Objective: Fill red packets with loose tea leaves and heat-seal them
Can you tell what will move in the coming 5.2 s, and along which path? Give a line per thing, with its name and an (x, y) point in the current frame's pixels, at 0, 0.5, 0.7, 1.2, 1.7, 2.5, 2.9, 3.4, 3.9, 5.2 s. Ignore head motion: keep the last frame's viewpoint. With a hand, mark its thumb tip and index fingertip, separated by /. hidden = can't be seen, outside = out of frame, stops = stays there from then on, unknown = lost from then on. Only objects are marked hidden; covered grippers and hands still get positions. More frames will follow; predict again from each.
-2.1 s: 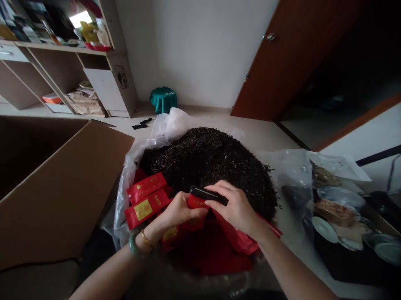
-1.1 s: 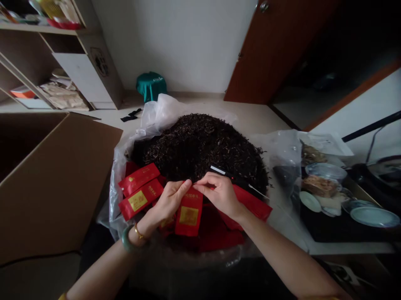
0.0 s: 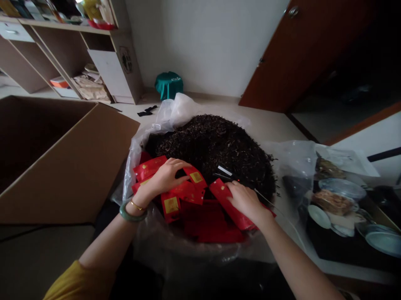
red packet with gold label: (228, 201) (228, 201) (228, 201) (228, 201) (226, 207) (214, 186) (212, 191) (213, 184) (218, 183) (211, 186)
left hand: (188, 175)/(192, 166) (127, 256)/(128, 244) (132, 262)/(134, 251) (147, 257)/(150, 244) (176, 226)/(183, 220) (210, 183)/(211, 183) (210, 185)/(210, 189) (209, 186)/(209, 181) (213, 191)/(213, 174) (209, 192)/(213, 177)
right hand: (231, 196)/(226, 190) (231, 200)/(229, 199) (228, 204)/(227, 196) (230, 216)/(221, 202) (233, 209)/(232, 214) (224, 184)/(230, 166) (221, 184)/(221, 171) (220, 182)/(221, 187) (215, 184)/(213, 180) (219, 183)/(207, 184)

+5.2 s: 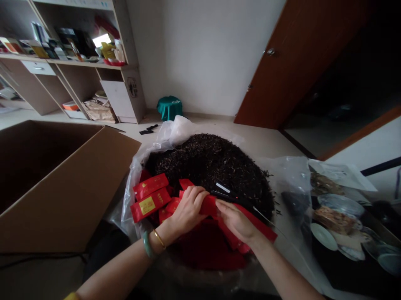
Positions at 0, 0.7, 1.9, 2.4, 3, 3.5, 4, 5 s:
red packet with gold label: (208, 204) (207, 201) (192, 186) (189, 184) (196, 189) (199, 190) (198, 188) (195, 186)
red packet with gold label: hidden hidden (191, 211) (201, 206) (213, 220) stops
left hand: (208, 210)/(211, 195) (203, 208)/(209, 191) (196, 191)/(194, 179) (192, 189)/(193, 178) (195, 192)/(197, 182) (196, 194)/(198, 183) (194, 193)/(199, 181) (189, 190)/(194, 180)
right hand: (216, 201)/(205, 203) (219, 195)/(203, 198) (192, 197)/(193, 188) (209, 202)/(202, 197) (206, 201)/(204, 190) (200, 190)/(201, 194) (198, 189)/(199, 191) (191, 191)/(191, 187)

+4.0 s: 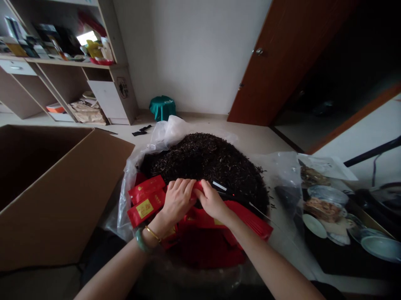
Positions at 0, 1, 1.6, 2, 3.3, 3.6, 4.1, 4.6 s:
red packet with gold label: (195, 188) (192, 186) (188, 185) (191, 185) (183, 191) stops
left hand: (192, 193)/(196, 182) (187, 191)/(191, 181) (187, 189)/(189, 180) (187, 190)/(191, 178) (177, 183)/(184, 184) (175, 179)/(180, 182) (178, 178)/(183, 180) (175, 179)/(180, 178)
right hand: (196, 189)/(197, 191) (189, 192)/(189, 188) (198, 175)/(195, 179) (197, 208)/(191, 201) (194, 204)/(187, 198) (198, 190)/(194, 187) (185, 172)/(185, 167) (186, 172)/(181, 167)

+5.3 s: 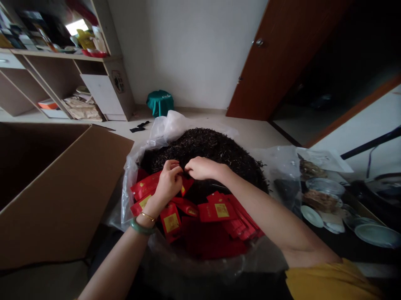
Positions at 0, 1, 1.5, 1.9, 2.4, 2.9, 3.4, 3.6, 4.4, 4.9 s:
left hand: (177, 175)/(183, 176) (178, 178)/(181, 182) (171, 174)/(175, 177) (177, 177)/(183, 172) (181, 175)/(182, 175) (185, 174)/(183, 173) (185, 179)/(185, 177) (185, 180)/(184, 178) (189, 182)/(186, 179) (191, 188)/(189, 180)
right hand: (191, 171)/(187, 177) (198, 193)/(185, 179) (191, 187)/(182, 182) (194, 166)/(191, 161) (186, 173)/(182, 169) (191, 170)/(184, 169) (202, 165)/(199, 162) (202, 175)/(194, 170) (192, 184)/(194, 185) (196, 177)/(194, 179)

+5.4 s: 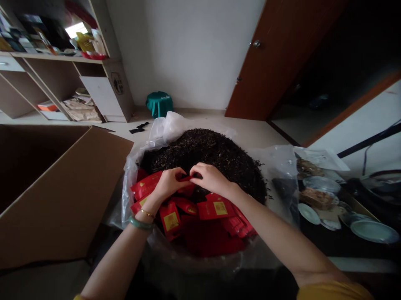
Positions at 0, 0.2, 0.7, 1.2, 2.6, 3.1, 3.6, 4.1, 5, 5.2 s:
red packet with gold label: (186, 186) (187, 187) (186, 186) (186, 185) (195, 183) (192, 179) (185, 171) (190, 174) (190, 182) (190, 182)
left hand: (191, 182)/(188, 177) (190, 182)/(189, 179) (191, 194)/(188, 188) (191, 191)/(187, 188) (197, 195)/(194, 188) (191, 190)/(187, 182) (187, 183)/(184, 175) (200, 185)/(194, 178) (190, 171)/(190, 173) (191, 172)/(192, 171)
right hand: (192, 180)/(190, 178) (194, 181)/(192, 179) (193, 192)/(188, 185) (191, 192)/(189, 187) (205, 189)/(198, 188) (195, 182)/(190, 179) (204, 167)/(203, 164) (193, 177)/(190, 173) (194, 173)/(201, 161) (198, 172)/(201, 172)

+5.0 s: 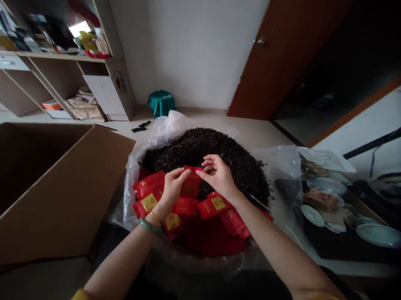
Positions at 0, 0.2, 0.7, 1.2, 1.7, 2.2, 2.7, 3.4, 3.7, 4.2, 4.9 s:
black handheld heat sealer: hidden hidden hidden hidden hidden (222, 183) (212, 185) (212, 185) (213, 184) (212, 186) (227, 178)
red packet with gold label: (191, 182) (191, 181) (192, 187) (195, 195) (195, 195) (193, 193) (195, 198) (200, 203) (200, 203) (200, 205) (195, 202)
left hand: (192, 170)/(191, 173) (192, 172)/(193, 170) (194, 172)/(194, 177) (202, 179)/(199, 181) (209, 191)/(206, 187) (207, 185)/(204, 182) (211, 197)/(207, 194) (216, 199)/(212, 198) (215, 200)/(211, 199) (217, 201)/(212, 201) (207, 179)/(202, 188)
right hand: (196, 172)/(202, 161) (199, 172)/(203, 172) (200, 174)/(201, 166) (199, 179)/(202, 181) (198, 179)/(198, 180) (225, 190)/(221, 180) (214, 196)/(206, 179) (212, 192)/(206, 186) (213, 191)/(208, 182) (212, 192)/(206, 186) (225, 184)/(222, 175)

